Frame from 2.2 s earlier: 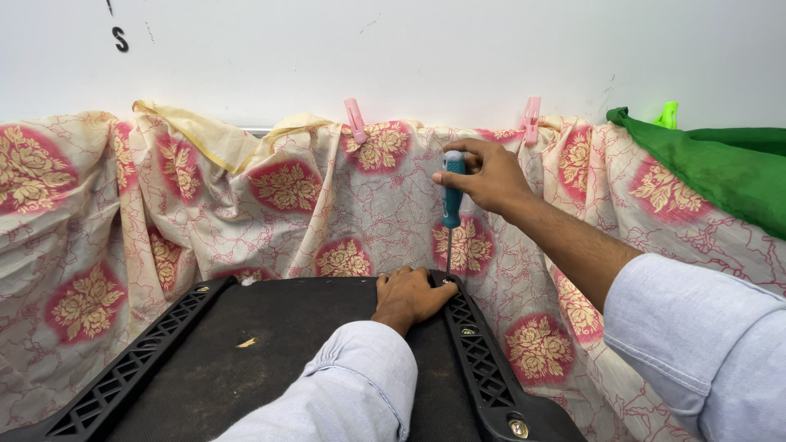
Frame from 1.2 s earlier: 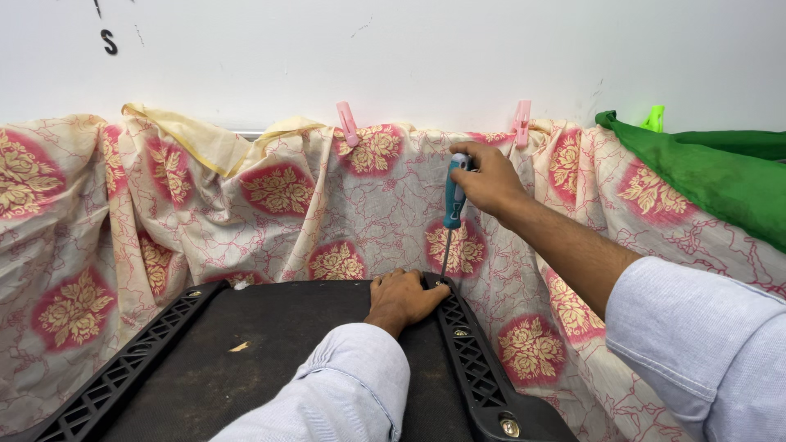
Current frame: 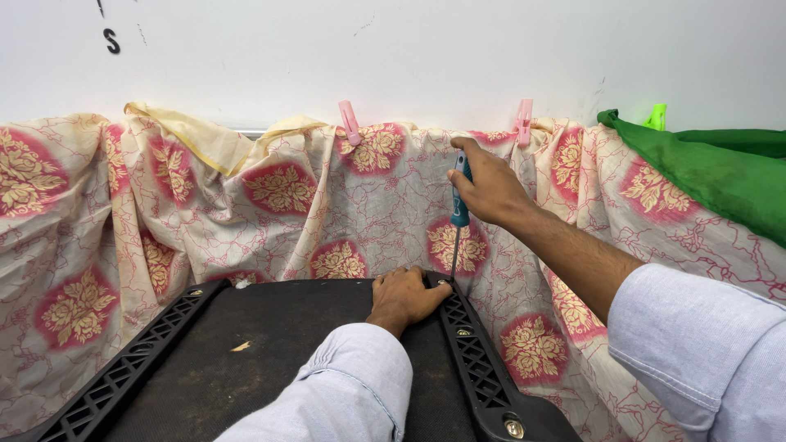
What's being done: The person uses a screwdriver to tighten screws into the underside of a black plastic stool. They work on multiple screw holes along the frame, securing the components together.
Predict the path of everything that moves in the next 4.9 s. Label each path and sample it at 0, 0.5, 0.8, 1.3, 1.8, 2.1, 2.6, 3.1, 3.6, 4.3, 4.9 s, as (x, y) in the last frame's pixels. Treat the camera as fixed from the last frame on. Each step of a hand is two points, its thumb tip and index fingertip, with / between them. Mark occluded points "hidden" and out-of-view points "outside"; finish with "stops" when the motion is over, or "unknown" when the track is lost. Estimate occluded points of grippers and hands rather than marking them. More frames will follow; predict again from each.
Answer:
teal-handled screwdriver: (459, 212) (464, 216) (470, 219) (485, 225) (507, 238) (471, 228) (491, 232) (509, 254) (478, 228) (487, 229) (503, 252)
left hand: (449, 289)/(421, 278) (445, 291)/(441, 278) (444, 293)/(440, 281) (444, 293)/(439, 282) (446, 293)/(441, 281) (449, 293)/(443, 283) (444, 291)/(439, 286) stops
right hand: (450, 174)/(458, 143) (458, 180)/(469, 152) (459, 186)/(476, 159) (480, 192)/(502, 175) (516, 206)/(538, 196) (464, 201)/(476, 178) (498, 204)/(513, 191) (529, 229)/(539, 226) (479, 198)/(490, 185) (492, 201)/(502, 189) (515, 227)/(528, 221)

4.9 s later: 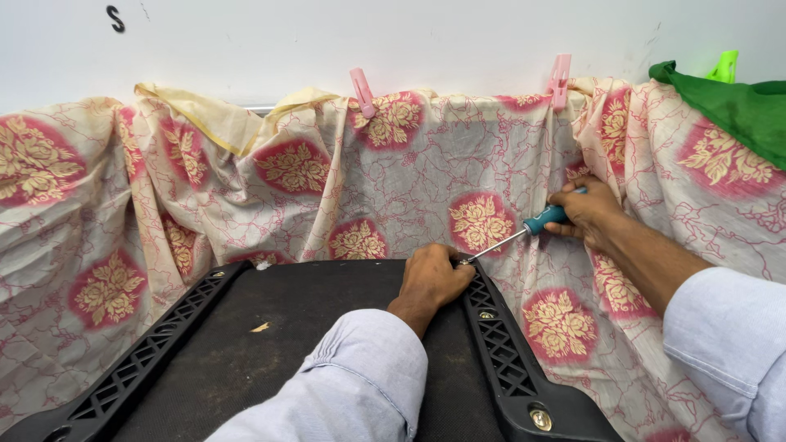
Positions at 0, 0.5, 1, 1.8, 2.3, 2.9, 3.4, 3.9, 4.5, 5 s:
teal-handled screwdriver: (534, 225) (520, 207) (501, 193) (490, 191) (484, 193) (481, 184) (472, 183) stops
left hand: (465, 268)/(457, 260) (469, 267)/(458, 257) (467, 266)/(458, 255) (467, 265)/(461, 256) (468, 265)/(460, 258) (467, 264)/(456, 254) (467, 265)/(458, 254) (467, 265)/(457, 247) (462, 266)/(452, 222) (464, 266)/(447, 223)
right hand: (548, 197)/(563, 190) (526, 175)/(565, 152) (490, 160)/(520, 133) (468, 163)/(495, 140) (458, 168)/(485, 145) (464, 158)/(487, 118) (466, 142)/(479, 98) (466, 139)/(485, 117) (463, 144)/(475, 112) (464, 151)/(487, 102)

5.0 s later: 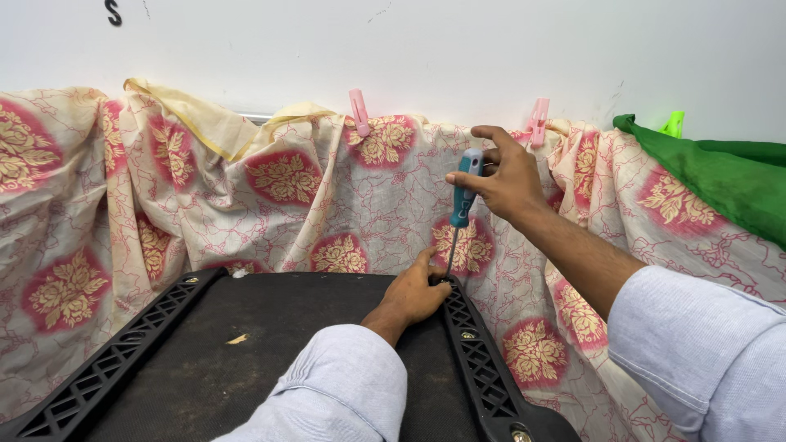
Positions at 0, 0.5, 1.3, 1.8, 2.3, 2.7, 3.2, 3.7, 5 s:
left hand: (445, 288)/(430, 246) (445, 288)/(428, 244) (444, 288)/(427, 244) (444, 289)/(426, 244) (444, 288)/(426, 244) (444, 287)/(426, 244) (444, 288)/(427, 246) (443, 288)/(427, 248) (461, 249)/(455, 237)
right hand: (453, 179)/(476, 138) (449, 175)/(465, 138) (458, 169)/(451, 150) (465, 165)/(463, 147) (466, 159)/(463, 147) (452, 176)/(451, 141) (435, 184)/(440, 145) (451, 176)/(461, 141) (450, 174)/(457, 142)

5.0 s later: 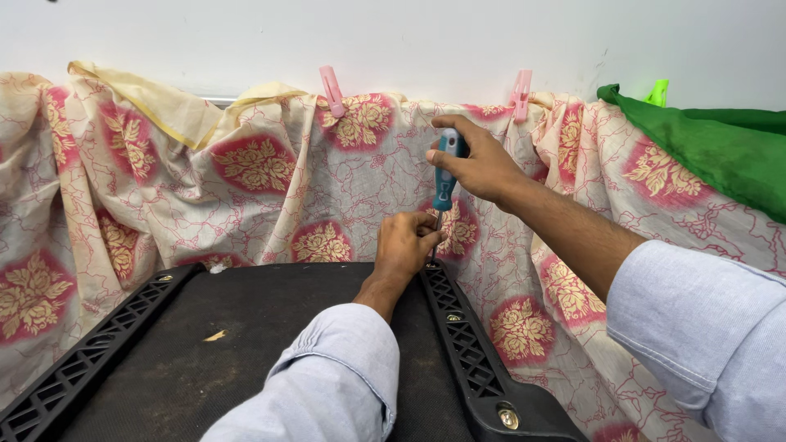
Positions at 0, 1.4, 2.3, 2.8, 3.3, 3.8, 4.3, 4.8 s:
left hand: (443, 234)/(437, 222) (449, 238)/(436, 233) (432, 251)/(434, 234) (432, 251)/(431, 236) (438, 257)/(427, 244) (427, 264)/(435, 245) stops
right hand: (427, 156)/(434, 122) (436, 156)/(425, 130) (420, 170)/(423, 143) (426, 162)/(439, 119) (421, 157)/(429, 128) (429, 158)/(443, 127) (423, 158)/(429, 125) (423, 156)/(431, 120)

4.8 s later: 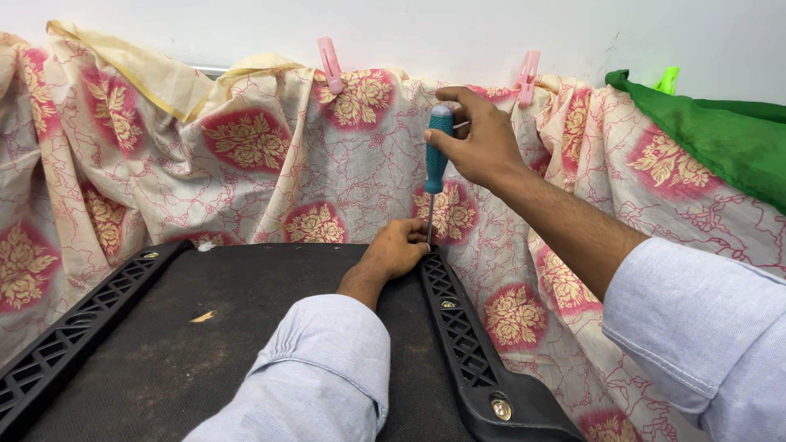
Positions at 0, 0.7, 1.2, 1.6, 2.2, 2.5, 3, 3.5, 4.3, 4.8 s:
teal-handled screwdriver: (434, 178) (442, 180) (441, 184) (443, 177) (439, 176) (434, 173) (442, 175) (453, 177) (443, 175) (438, 172)
right hand: (427, 134)/(437, 96) (433, 140)/(440, 114) (444, 140)/(428, 114) (441, 140)/(448, 99) (439, 139)/(437, 95) (424, 133)/(430, 104) (434, 137)/(444, 101) (447, 139)/(466, 111) (443, 132)/(444, 99) (431, 127)/(437, 92)

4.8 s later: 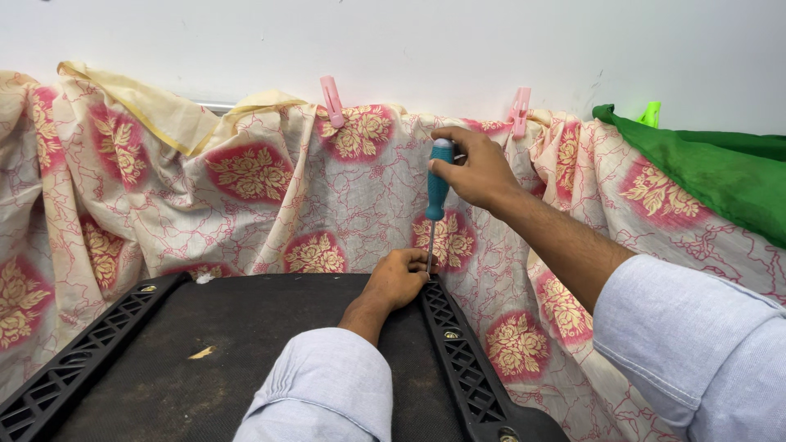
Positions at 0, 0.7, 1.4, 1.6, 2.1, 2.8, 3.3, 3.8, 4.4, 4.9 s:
teal-handled screwdriver: (435, 206) (447, 209) (441, 212) (446, 210) (437, 208) (445, 210) (456, 202) (498, 217) (510, 239) (509, 254)
left hand: (424, 277)/(432, 261) (408, 272)/(426, 249) (407, 271)/(424, 256) (406, 270)/(423, 255) (405, 272)/(421, 255) (405, 278)/(404, 273) (413, 268)/(414, 267) (418, 280)/(430, 279) (416, 268)/(414, 265) (427, 278)/(429, 274)
right hand: (427, 164)/(432, 132) (445, 161)/(455, 145) (451, 163)/(432, 140) (440, 175)/(443, 147) (438, 177)/(444, 141) (446, 181)/(456, 147) (467, 173)/(476, 134) (509, 192)/(526, 153) (521, 215)/(542, 183) (518, 231)/(539, 197)

